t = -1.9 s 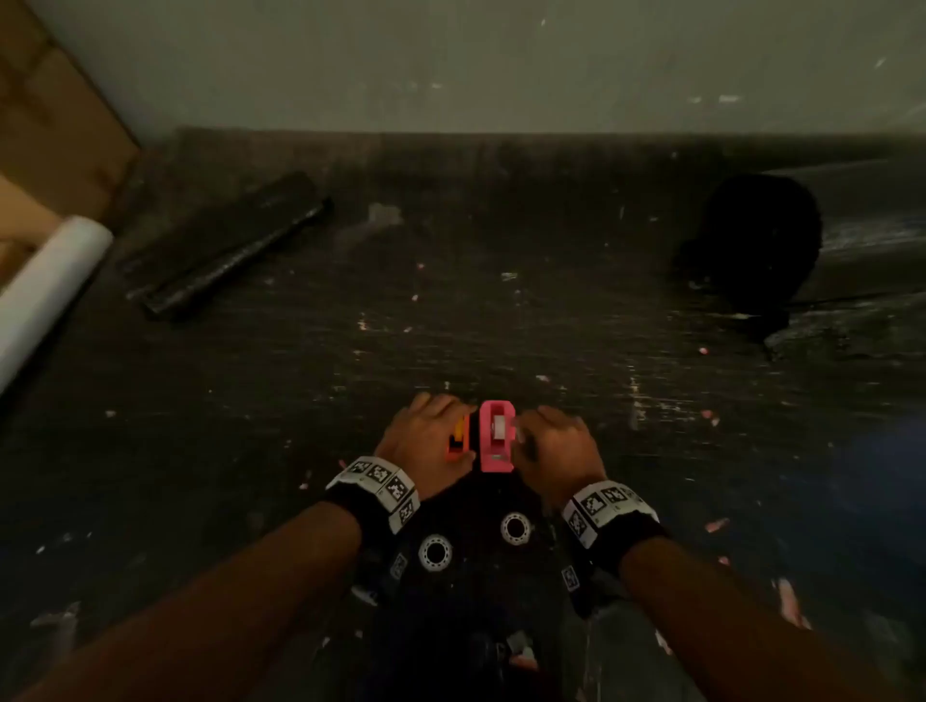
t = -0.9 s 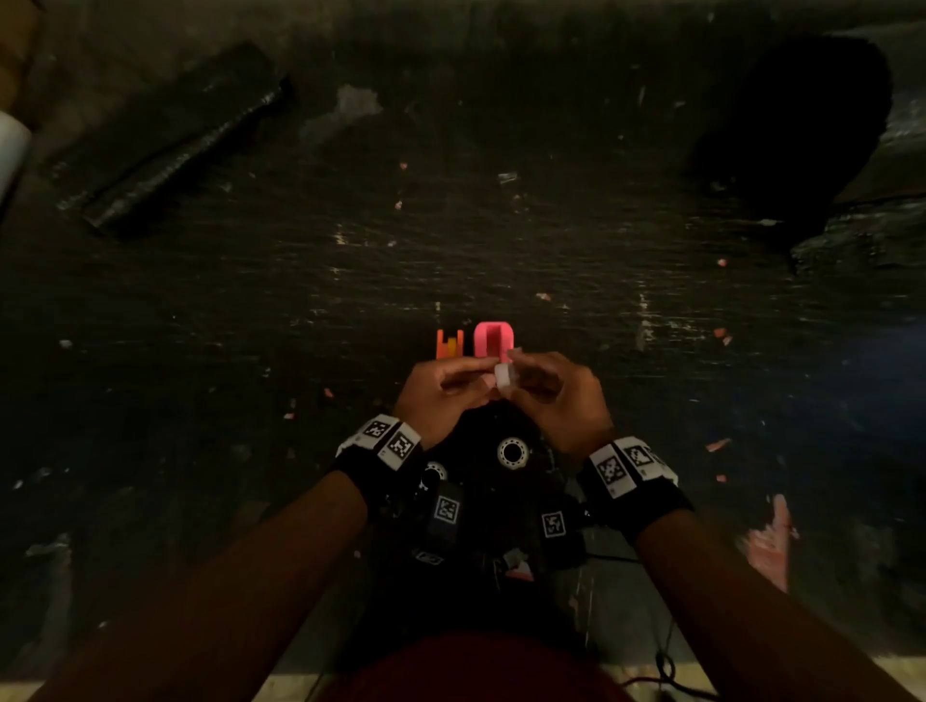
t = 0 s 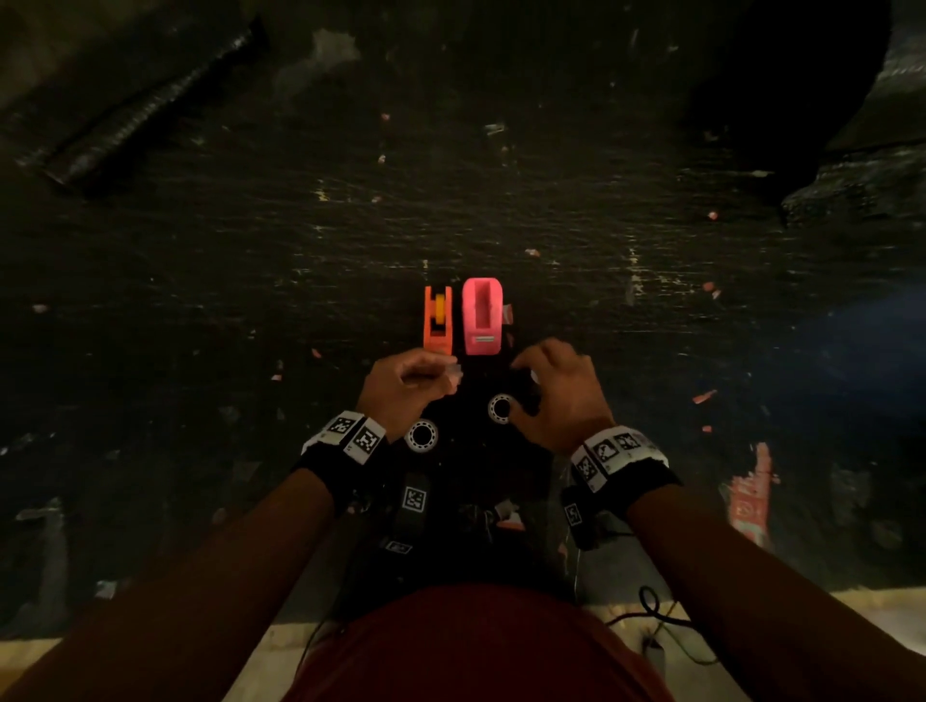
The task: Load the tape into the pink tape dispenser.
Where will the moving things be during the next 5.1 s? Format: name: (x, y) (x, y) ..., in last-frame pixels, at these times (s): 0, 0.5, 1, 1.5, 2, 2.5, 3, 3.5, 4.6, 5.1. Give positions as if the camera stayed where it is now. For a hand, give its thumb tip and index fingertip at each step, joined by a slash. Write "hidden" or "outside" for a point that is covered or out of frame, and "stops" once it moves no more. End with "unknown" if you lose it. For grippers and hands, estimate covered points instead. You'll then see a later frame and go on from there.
clear tape roll: (502, 408) (510, 360) (494, 370) (483, 360) (490, 359) (486, 331) (483, 306) stops
small tape spindle hub: (453, 376) (457, 370) (483, 368) (481, 360) (490, 358) hidden hidden hidden hidden hidden
left hand: (453, 384)/(458, 363) (456, 380)/(462, 360) (479, 375)/(481, 354) (491, 376)/(485, 345) (481, 362)/(483, 336) (485, 352)/(480, 281) (487, 346)/(475, 282) (484, 346)/(484, 289) (483, 353)/(485, 302) (433, 370)/(440, 282)
right hand: (512, 408)/(516, 368) (522, 349)/(509, 338) (503, 356)/(495, 352) (497, 356)/(488, 350) (493, 356)/(500, 341) (482, 286)/(490, 293) (493, 315)/(485, 306) (479, 326)/(486, 325) (489, 344)/(491, 331) (490, 345)/(491, 331)

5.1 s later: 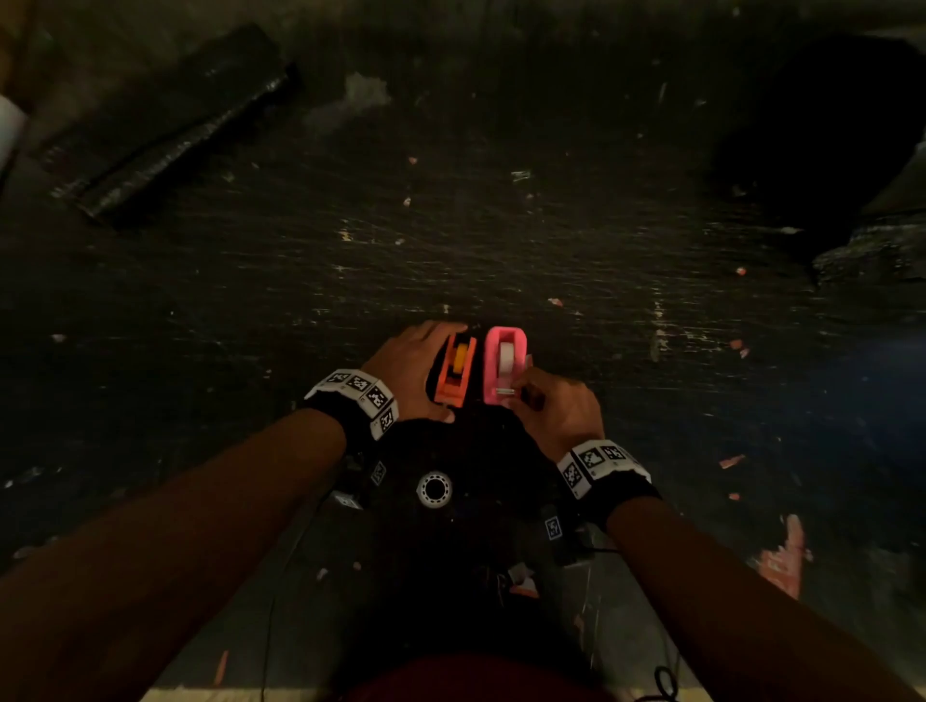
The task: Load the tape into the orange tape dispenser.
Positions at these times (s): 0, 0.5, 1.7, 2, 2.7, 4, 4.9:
orange tape dispenser body: (459, 372) (481, 365) (464, 364) (493, 409) (512, 440) (483, 422) (488, 416)
orange dispenser side plate: (444, 368) (461, 361) (447, 364) (359, 411) (359, 411) (369, 400) (451, 398)
clear tape roll: (434, 489) (434, 489) (434, 489) (434, 489) (441, 473) (476, 396) (484, 389)
yellow tape core: (459, 358) (478, 345) (459, 334) (403, 439) hidden (408, 449) (408, 449)
left hand: (451, 422)/(461, 331) (478, 420)/(475, 308) (459, 354)/(459, 315) (415, 458)/(418, 420) (453, 488)/(442, 459) (367, 428)/(384, 363) (453, 425)/(452, 342)
right hand: (509, 399)/(511, 383) (479, 384)/(484, 314) (461, 381)/(461, 308) (494, 428)/(494, 357) (508, 459)/(511, 383) (479, 438)/(483, 353) (482, 429)/(488, 344)

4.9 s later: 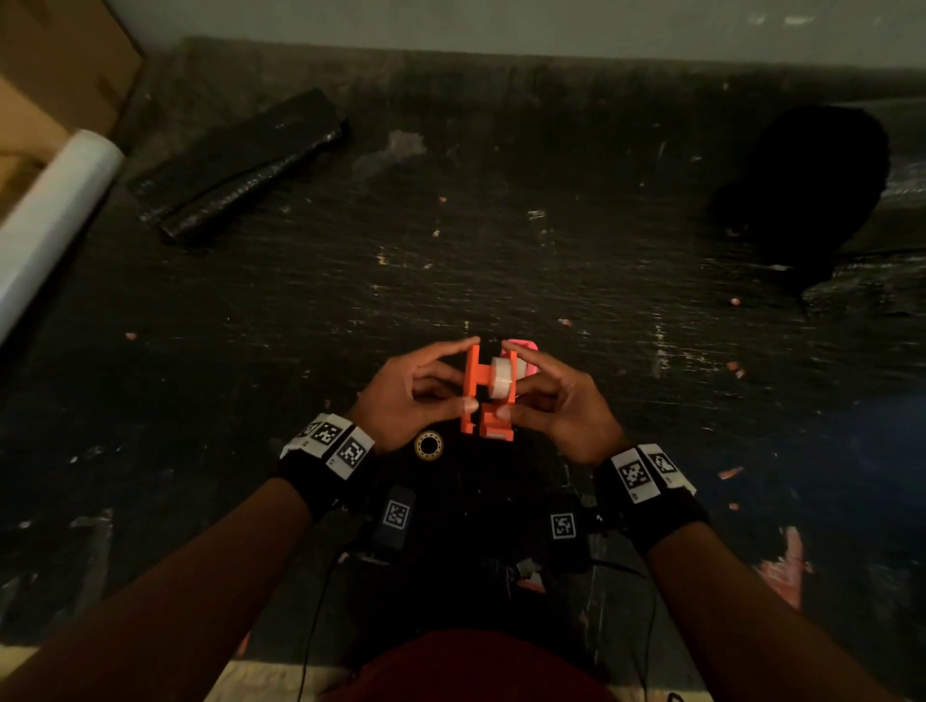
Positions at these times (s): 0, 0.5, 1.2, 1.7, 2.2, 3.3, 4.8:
orange tape dispenser body: (503, 400) (504, 398) (499, 398) (490, 390) (477, 373) (477, 370) (483, 343)
clear tape roll: (501, 378) (502, 375) (497, 376) (487, 369) (474, 354) (472, 351) hidden
yellow tape core: (428, 444) (428, 444) (428, 444) (428, 444) (428, 444) (428, 444) (388, 390)
left hand: (473, 409)/(474, 339) (473, 408)/(474, 341) (479, 409)/(480, 340) (475, 404)/(480, 338) (464, 389)/(471, 344) (461, 411)/(482, 342) (398, 410)/(393, 378)
right hand: (497, 415)/(504, 343) (498, 414)/(507, 343) (494, 414)/(502, 343) (487, 409)/(495, 340) (475, 385)/(484, 339) (478, 391)/(480, 391) (433, 400)/(430, 374)

